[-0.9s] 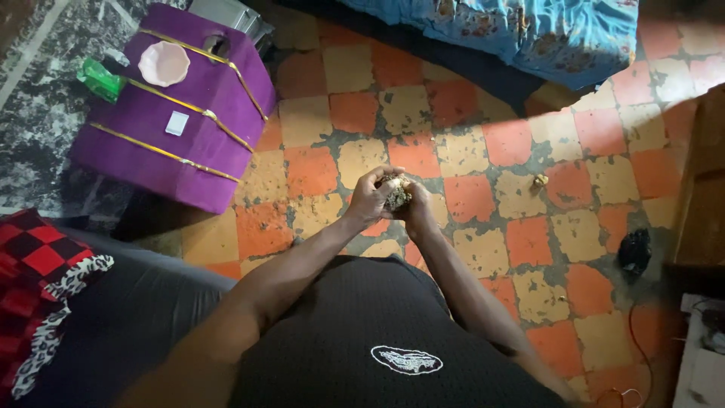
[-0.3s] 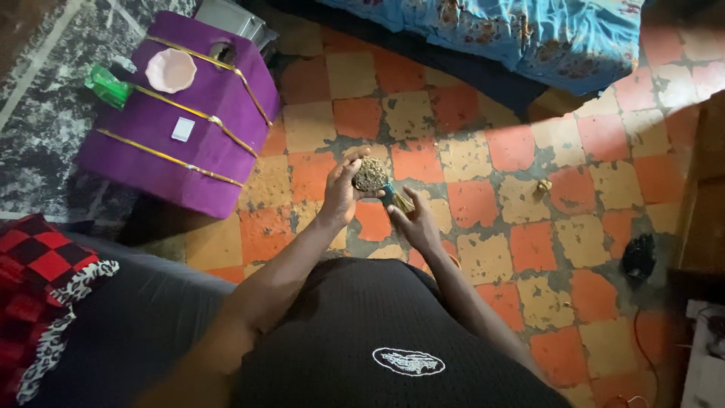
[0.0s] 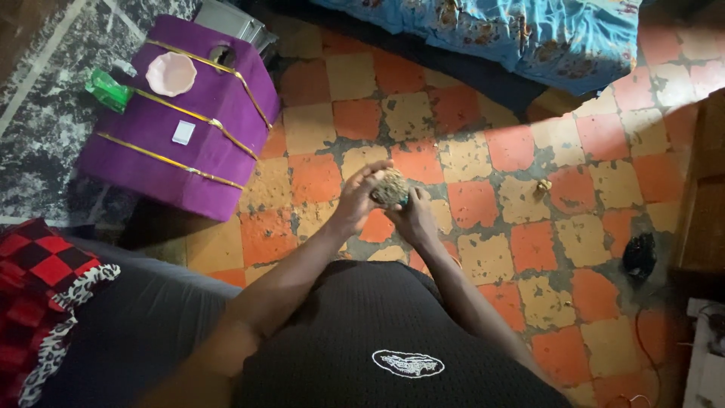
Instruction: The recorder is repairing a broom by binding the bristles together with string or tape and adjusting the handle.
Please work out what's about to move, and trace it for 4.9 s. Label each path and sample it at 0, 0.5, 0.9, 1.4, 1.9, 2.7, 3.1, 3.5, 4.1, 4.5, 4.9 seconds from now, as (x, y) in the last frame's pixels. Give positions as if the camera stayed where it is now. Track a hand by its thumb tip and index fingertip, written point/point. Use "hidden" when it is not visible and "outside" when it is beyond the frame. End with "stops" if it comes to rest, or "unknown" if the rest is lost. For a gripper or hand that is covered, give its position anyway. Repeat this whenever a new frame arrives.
straw hand broom with dark binding: (393, 194) (384, 190) (342, 180) (334, 186) (331, 187) (313, 186) (304, 180) (308, 185) (329, 138) (365, 116) (356, 115)
left hand: (377, 174)/(390, 164) (379, 185)/(389, 200) (380, 190)/(387, 198) (374, 187)/(383, 198) (372, 191)/(380, 203) (359, 191)/(360, 194) (360, 190)/(364, 198) (365, 192)/(370, 199) (395, 225)/(403, 233) (400, 226)/(399, 240) (383, 214)/(386, 220)
right hand: (385, 211)/(404, 185) (416, 192)/(414, 193) (420, 192)/(404, 192) (413, 195)/(397, 194) (410, 199)/(395, 199) (388, 209)/(379, 222) (381, 223)/(389, 193) (388, 207)/(388, 183) (388, 204)/(398, 177) (383, 197)/(396, 169) (383, 198)/(394, 171)

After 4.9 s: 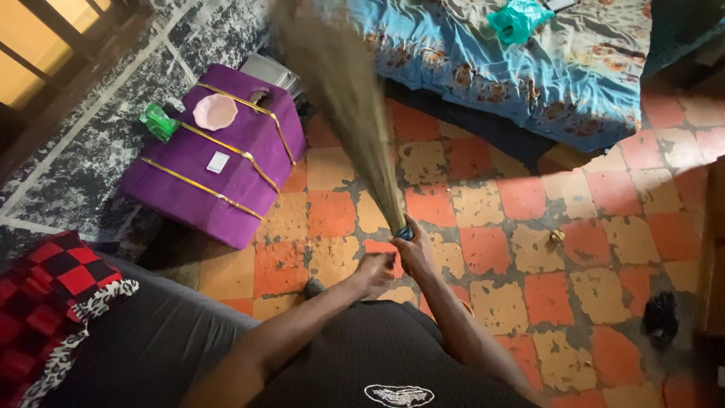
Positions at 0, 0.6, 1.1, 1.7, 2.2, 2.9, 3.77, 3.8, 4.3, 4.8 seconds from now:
straw hand broom with dark binding: (372, 159) (327, 207) (318, 206) (386, 178) (427, 221) (402, 246) (405, 209) (401, 208) (370, 189) (358, 209)
left hand: (392, 253)/(395, 259) (379, 230)/(382, 233) (374, 232)/(373, 231) (378, 234)/(368, 226) (371, 246)/(371, 228) (360, 241)/(362, 236) (372, 248)/(361, 230) (372, 246)/(361, 231) (367, 229)/(355, 206) (361, 227)/(362, 223)
right hand: (392, 238)/(404, 213) (394, 250)/(398, 225) (386, 247)/(394, 227) (384, 261)/(392, 263) (384, 264)/(391, 266) (380, 274)/(387, 265) stops

